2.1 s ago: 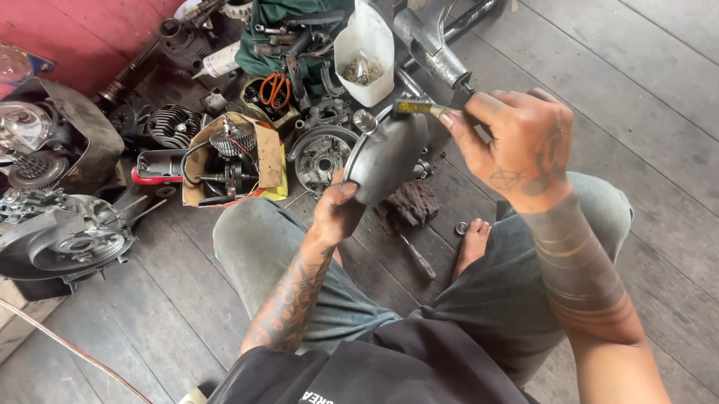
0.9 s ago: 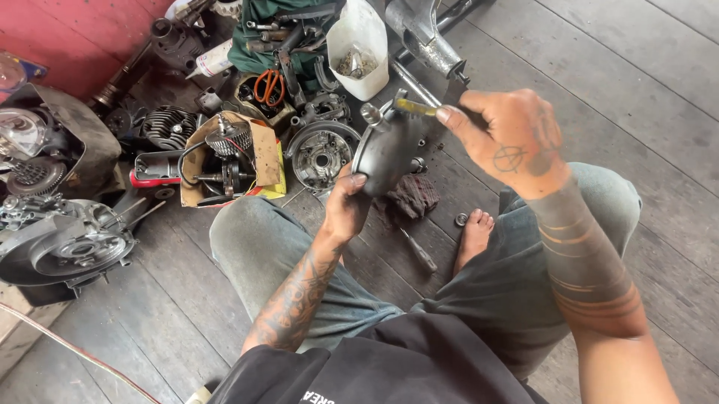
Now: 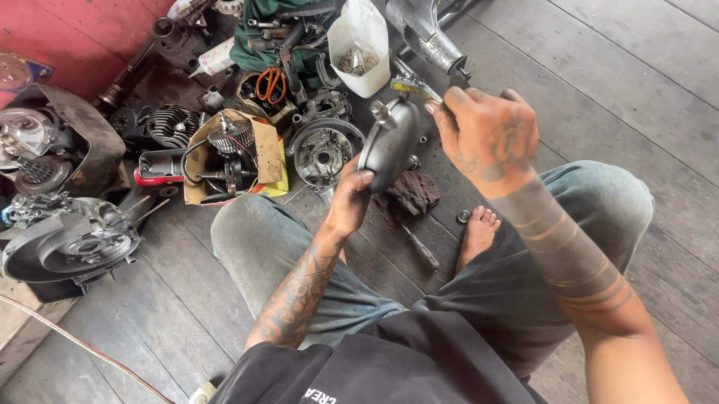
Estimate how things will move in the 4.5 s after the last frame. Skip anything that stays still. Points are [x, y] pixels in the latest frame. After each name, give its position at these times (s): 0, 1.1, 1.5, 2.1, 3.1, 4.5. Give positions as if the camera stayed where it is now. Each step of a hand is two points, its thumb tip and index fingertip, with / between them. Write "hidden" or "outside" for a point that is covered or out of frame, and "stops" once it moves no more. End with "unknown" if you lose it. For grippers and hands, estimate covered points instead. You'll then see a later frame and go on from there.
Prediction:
round gray metal clutch cover: [392, 144] [389, 147] [395, 149] [397, 160] [374, 137] [389, 147]
yellow-handled wire brush: [447, 105] [455, 121] [486, 98] [511, 106] [459, 110] [445, 133]
left hand: [368, 177]/[385, 155] [357, 180]/[385, 146] [363, 178]/[388, 152] [332, 177]/[378, 150] [359, 194]/[377, 141] [374, 200]/[396, 152]
right hand: [435, 99]/[454, 117] [448, 114]/[470, 133] [462, 85]/[479, 102] [502, 108]/[505, 117] [452, 105]/[471, 137] [434, 121]/[466, 146]

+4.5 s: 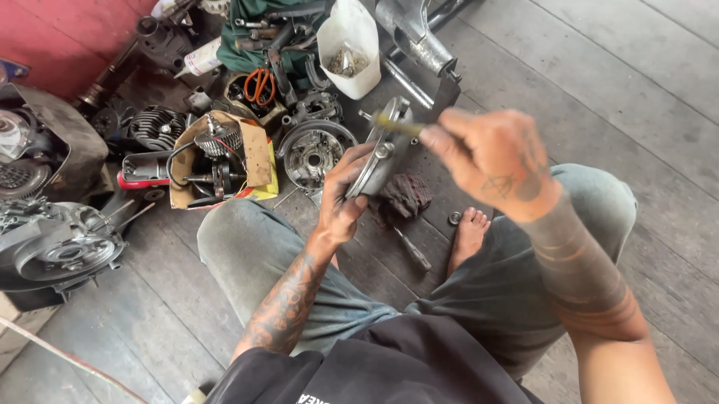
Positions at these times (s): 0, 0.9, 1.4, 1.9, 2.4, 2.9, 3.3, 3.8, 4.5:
round gray metal clutch cover: [383, 149] [365, 142] [370, 157] [367, 159] [373, 168] [370, 140] [381, 134] [349, 140] [378, 157]
yellow-handled wire brush: [440, 137] [469, 115] [473, 113] [469, 120] [477, 131] [435, 112] [457, 103] [381, 187] [419, 170]
left hand: [368, 203]/[389, 155] [311, 179]/[344, 142] [300, 179]/[346, 145] [293, 185]/[341, 144] [300, 180]/[347, 152] [308, 150]/[359, 123] [304, 148]/[369, 128] [306, 169]/[337, 140] [335, 180]/[352, 173]
right hand: [429, 125]/[461, 150] [460, 110]/[467, 129] [467, 113]/[477, 139] [459, 112]/[472, 149] [470, 128]/[471, 142] [411, 134]/[422, 125] [414, 155]/[415, 114] [366, 197]/[371, 178] [403, 164]/[405, 162]

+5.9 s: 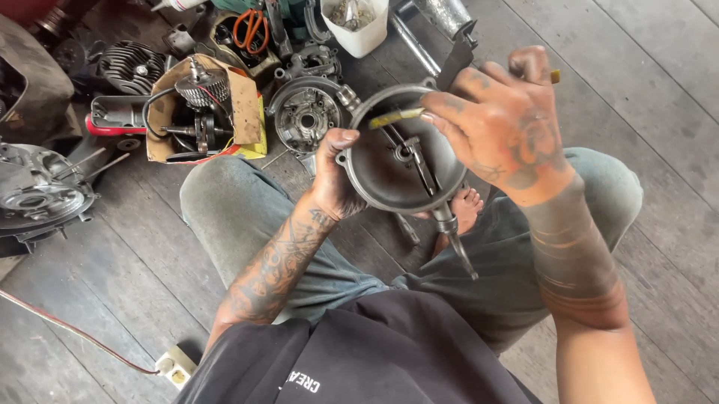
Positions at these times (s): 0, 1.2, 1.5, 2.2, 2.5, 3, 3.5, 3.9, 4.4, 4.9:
round gray metal clutch cover: [407, 148] [390, 132] [383, 123] [377, 116] [383, 120] [368, 122] [360, 110] [372, 107] [367, 107] [381, 113]
yellow-handled wire brush: [454, 103] [453, 128] [455, 121] [464, 90] [451, 95] [440, 112] [446, 129] [433, 128] [448, 127] [440, 118]
left hand: [344, 132]/[391, 131] [325, 131]/[368, 123] [318, 126]/[360, 127] [319, 135]/[345, 129] [325, 155]/[354, 125] [316, 163]/[348, 118] [321, 143]/[345, 121] [347, 142]/[356, 125] [340, 147]/[343, 141] [364, 159]/[353, 100]
right hand: [432, 111]/[431, 106] [429, 128]/[443, 130] [435, 113]/[444, 117] [434, 81]/[462, 91] [435, 93]/[457, 99] [435, 118]/[448, 124] [433, 123]/[444, 125] [431, 124]/[426, 128] [440, 125]/[433, 117] [444, 110]/[444, 124]

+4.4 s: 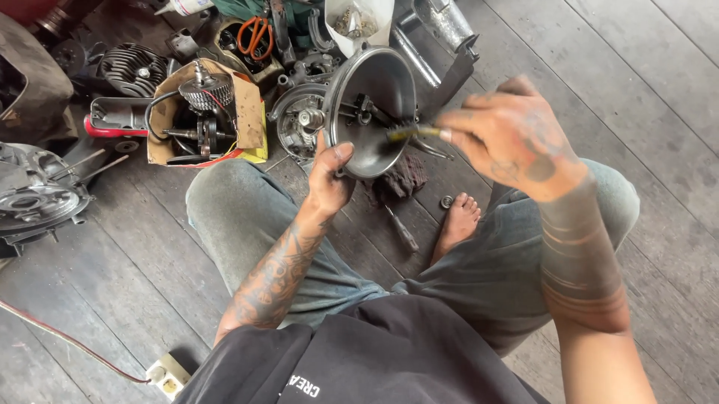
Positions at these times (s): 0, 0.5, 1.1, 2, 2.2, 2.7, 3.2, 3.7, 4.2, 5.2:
round gray metal clutch cover: [372, 112] [387, 118] [389, 125] [386, 119] [394, 128] [378, 115] [354, 107] [358, 105] [376, 117] [370, 121]
yellow-handled wire brush: [454, 132] [445, 124] [443, 140] [482, 104] [465, 131] [472, 118] [442, 124] [443, 124] [466, 91] [460, 149]
left hand: [344, 151]/[348, 145] [369, 163]/[359, 105] [352, 147]/[366, 118] [350, 147]/[365, 116] [352, 149]/[368, 113] [336, 140]/[365, 119] [308, 141]/[331, 103] [312, 138]/[340, 98] [322, 150]/[347, 128] [313, 150]/[339, 131]
right hand: [446, 130]/[439, 123] [449, 117]/[449, 131] [438, 130]/[439, 142] [449, 113]/[464, 120] [440, 137]/[447, 139] [455, 119]/[452, 103] [436, 141]/[409, 99] [440, 134]/[416, 96] [438, 79]/[432, 68] [431, 152]/[418, 147]

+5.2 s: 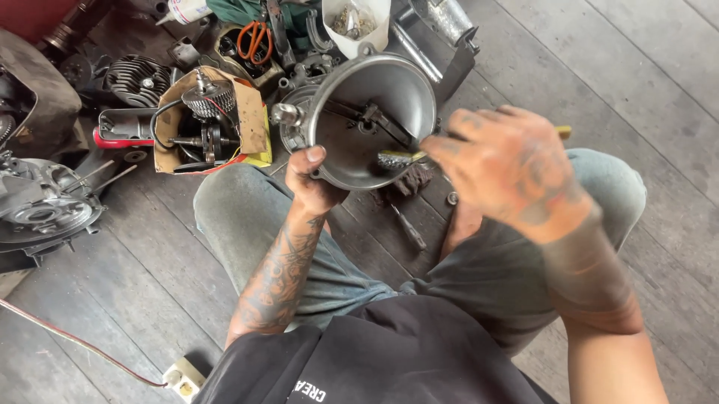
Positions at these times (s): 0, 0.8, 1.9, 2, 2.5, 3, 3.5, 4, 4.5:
round gray metal clutch cover: [372, 121] [391, 112] [383, 108] [388, 113] [389, 119] [409, 141] [419, 147] [425, 145] [403, 125]
yellow-handled wire brush: [463, 148] [456, 84] [461, 132] [468, 126] [455, 136] [456, 139] [463, 137] [497, 105] [509, 89]
left hand: [315, 151]/[341, 132] [330, 124]/[360, 119] [355, 125]/[372, 108] [356, 132]/[372, 110] [356, 136]/[376, 108] [368, 143]/[403, 137] [379, 143]/[414, 153] [400, 156]/[422, 147] [363, 129]/[396, 114]
right hand: [433, 151]/[420, 147] [428, 106]/[420, 89] [423, 145]/[444, 124] [427, 134]/[449, 122] [425, 132]/[449, 132] [429, 128]/[463, 132] [428, 135]/[461, 134] [435, 111]/[467, 121] [455, 92]/[485, 102]

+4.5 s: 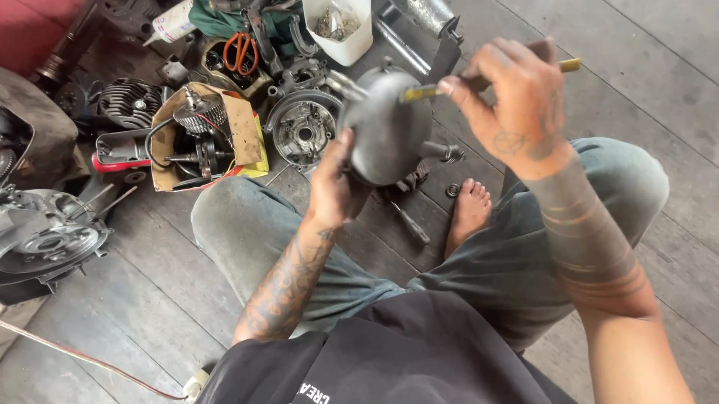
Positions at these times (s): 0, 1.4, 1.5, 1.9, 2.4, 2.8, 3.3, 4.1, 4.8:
round gray metal clutch cover: [385, 127] [327, 100] [330, 101] [340, 117] [381, 127] [405, 145] [416, 155] [382, 126] [395, 133]
yellow-handled wire brush: [485, 81] [428, 128] [424, 125] [448, 113] [482, 96] [448, 123] [477, 89] [482, 89] [440, 145]
left hand: [345, 135]/[378, 116] [267, 120]/[296, 93] [267, 121]/[295, 94] [280, 130]/[315, 105] [327, 132]/[358, 113] [361, 144]/[388, 131] [383, 156]/[413, 160] [341, 141]/[378, 126] [349, 142]/[386, 138]
right hand: [432, 89]/[463, 96] [380, 128]/[408, 133] [379, 129]/[405, 133] [399, 122]/[425, 127] [420, 121]/[451, 118] [426, 120]/[445, 121] [464, 82]/[482, 86] [457, 91]/[478, 95] [413, 147]/[433, 147]

